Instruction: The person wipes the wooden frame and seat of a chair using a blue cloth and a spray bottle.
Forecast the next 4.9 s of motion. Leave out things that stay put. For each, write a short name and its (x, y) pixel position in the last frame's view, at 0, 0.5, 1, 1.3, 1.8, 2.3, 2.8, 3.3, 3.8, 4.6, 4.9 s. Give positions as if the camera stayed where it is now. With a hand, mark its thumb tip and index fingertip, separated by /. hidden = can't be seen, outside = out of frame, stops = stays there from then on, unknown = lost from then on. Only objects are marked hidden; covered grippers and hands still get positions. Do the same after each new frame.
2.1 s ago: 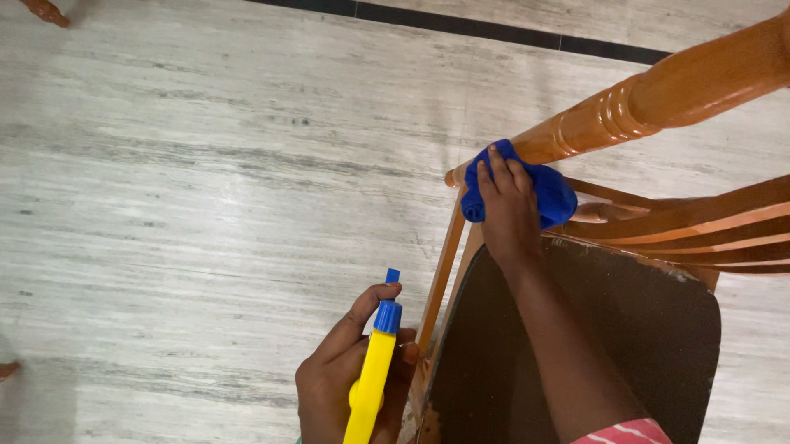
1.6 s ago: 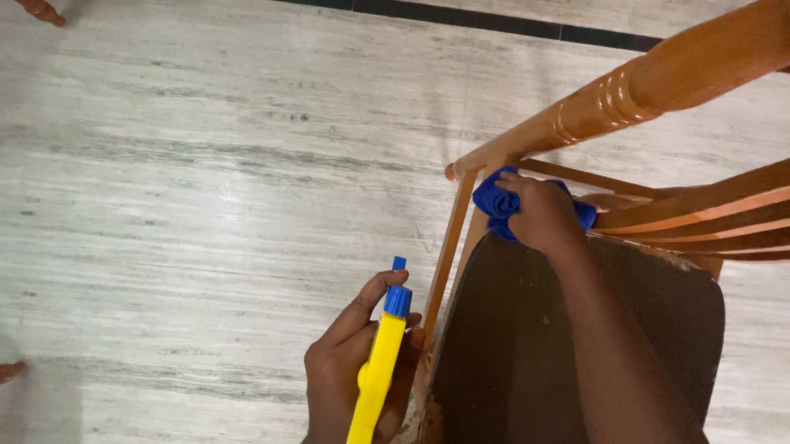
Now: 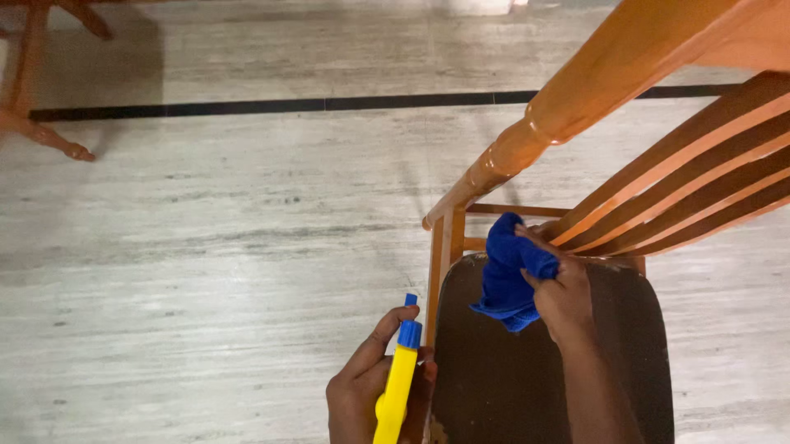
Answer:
blue cloth: (510, 271) (640, 264) outside outside outside outside outside outside outside outside outside
spray bottle with yellow and blue head: (395, 397) (489, 405) (703, 324) outside hidden outside hidden hidden outside hidden hidden
left hand: (424, 366)/(427, 361) (514, 391)/(506, 323) (722, 326)/(751, 262) outside unknown
right hand: (518, 266)/(517, 228) (654, 265)/(670, 201) outside outside outside unknown

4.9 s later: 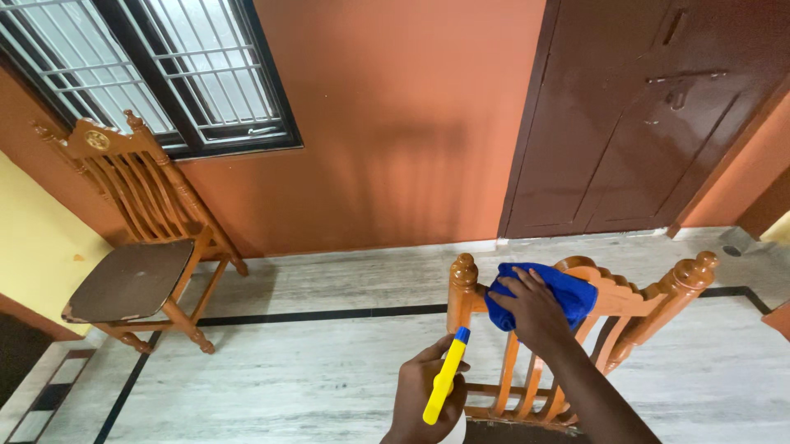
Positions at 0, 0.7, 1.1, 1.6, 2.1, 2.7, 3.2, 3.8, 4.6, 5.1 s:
blue cloth: (546, 296) (547, 294) (555, 291) (568, 286) (581, 282) (582, 288) (580, 293) (588, 297) (607, 304) (617, 308)
spray bottle with yellow and blue head: (443, 382) (447, 378) (462, 378) (470, 375) (476, 355) (486, 340) (494, 348) (494, 355) (487, 360) (484, 363)
left hand: (455, 380)/(463, 369) (459, 375)/(468, 364) (475, 373)/(485, 349) (483, 374)/(492, 359) (492, 356)/(500, 322) (508, 337)/(508, 314) (514, 345)/(515, 320) (515, 350)/(512, 315) (509, 353)/(508, 315) (505, 357)/(510, 326)
right hand: (515, 311)/(491, 291) (511, 304)/(496, 283) (522, 304)/(505, 278) (546, 304)/(522, 268) (564, 289)/(541, 259) (574, 293)/(559, 253) (593, 291)/(574, 250) (599, 294)/(596, 254) (625, 304)/(621, 266) (624, 305)/(637, 276)

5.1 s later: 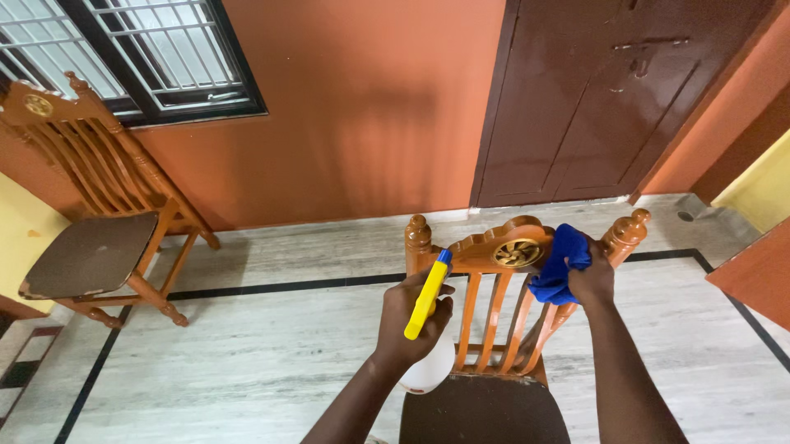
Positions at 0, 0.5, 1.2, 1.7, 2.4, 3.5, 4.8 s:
blue cloth: (562, 263) (578, 262) (574, 289) (556, 276) (536, 263) (471, 275) (556, 284)
spray bottle with yellow and blue head: (425, 308) (426, 310) (424, 312) (420, 321) (406, 330) (383, 342) (398, 354)
left hand: (444, 302)/(449, 273) (445, 302)/(444, 268) (443, 303)/(446, 281) (437, 311)/(442, 295) (424, 318)/(426, 317) (403, 328)/(408, 315) (415, 341)/(419, 332)
right hand: (567, 259)/(581, 232) (584, 274)/(586, 232) (576, 295)/(605, 258) (561, 285)/(588, 256) (532, 278)/(552, 240) (461, 295)/(451, 261) (533, 301)/(518, 280)

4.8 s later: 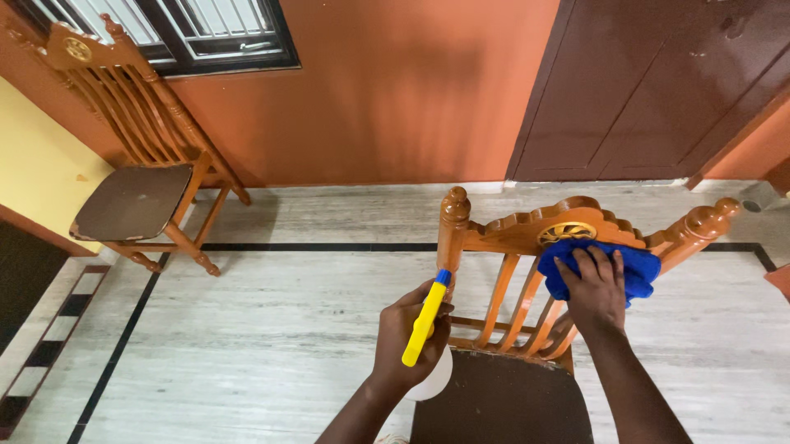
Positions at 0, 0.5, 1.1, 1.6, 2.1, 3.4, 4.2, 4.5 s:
blue cloth: (599, 269) (645, 277) (610, 288) (596, 285) (580, 297) (565, 320) (560, 339) (555, 343)
spray bottle with yellow and blue head: (423, 331) (429, 334) (431, 341) (445, 350) (442, 367) (431, 396) (428, 418) (434, 412)
left hand: (442, 319)/(448, 310) (449, 321)/(453, 316) (449, 335)/(457, 329) (465, 344)/(472, 335) (460, 364)/(467, 340) (446, 398)/(451, 379) (446, 417)/(447, 390) (451, 413)/(452, 380)
right hand: (571, 285)/(556, 261) (621, 289)/(611, 265) (612, 288)/(632, 271) (587, 298)/(616, 271) (579, 300)/(603, 282) (562, 319)/(583, 313) (555, 336)/(576, 336) (553, 341)/(570, 339)

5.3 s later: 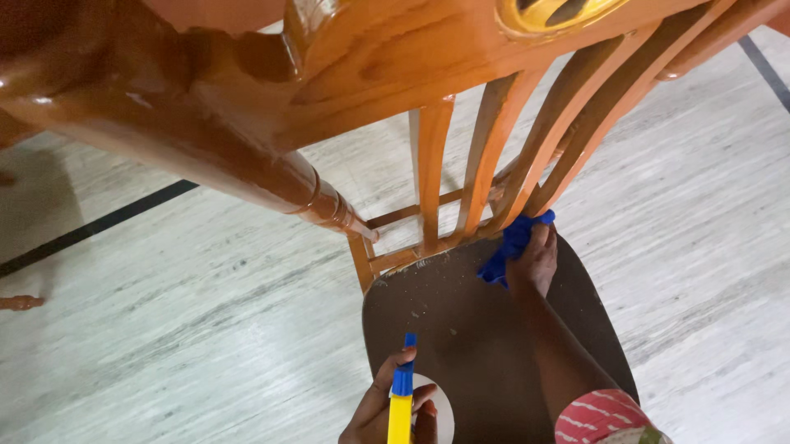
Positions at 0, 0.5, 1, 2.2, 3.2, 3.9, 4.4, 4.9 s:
blue cloth: (512, 245) (501, 262) (505, 269) (563, 122) (516, 172) (505, 199) (490, 225) (489, 235)
spray bottle with yellow and blue head: (401, 416) (398, 415) (390, 408) (395, 395) (416, 415) (418, 416) (404, 418) (409, 422)
left hand: (423, 401)/(411, 353) (415, 407)/(405, 367) (407, 389)/(402, 356) (409, 388)/(402, 357) (425, 393)/(422, 364) (427, 394)/(425, 366) (416, 389)/(415, 364) (413, 391)/(410, 366)
right hand: (514, 241)/(534, 224) (492, 258)/(512, 231) (502, 261)/(530, 239) (533, 107)/(638, 69) (506, 159)/(566, 134) (491, 186)/(550, 169) (483, 207)/(530, 199) (478, 222)/(528, 209)

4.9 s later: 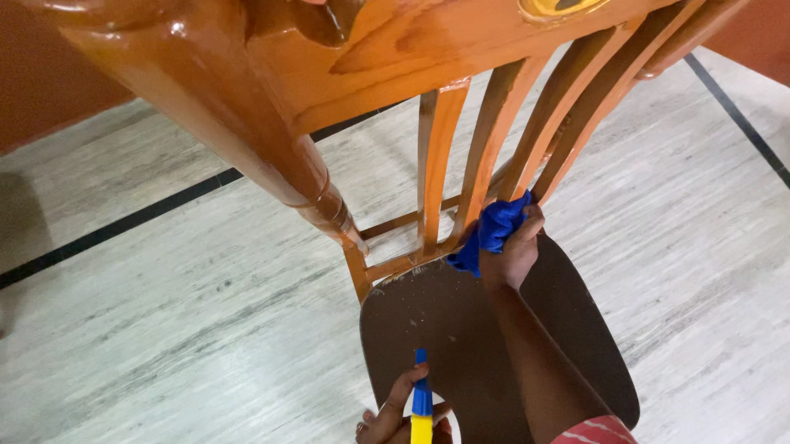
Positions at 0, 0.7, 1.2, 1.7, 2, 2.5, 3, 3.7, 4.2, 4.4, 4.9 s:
blue cloth: (494, 231) (478, 260) (487, 272) (483, 280) (487, 273) (496, 210) (503, 144) (477, 163) (465, 202) (464, 217) (452, 247)
spray bottle with yellow and blue head: (422, 425) (418, 427) (402, 433) (377, 423) (375, 433) (366, 431) (360, 433) outside outside outside outside
left hand: (424, 392)/(419, 369) (417, 391)/(411, 371) (409, 396)/(408, 378) (393, 419)/(382, 372) (391, 416)/(384, 369) (394, 417)/(385, 374) (390, 417)/(380, 374) (389, 428)/(377, 386) (389, 437)/(379, 394) (385, 440)/(378, 397) outside/(379, 406)
right hand: (483, 219)/(530, 204) (479, 258)/(507, 228) (475, 273)/(484, 243) (487, 282)/(494, 250) (480, 269)/(510, 244) (488, 196)/(533, 163) (487, 101)/(568, 71) (473, 151)/(527, 125) (464, 195)/(515, 165) (461, 210)/(505, 184) (449, 238)/(487, 219)

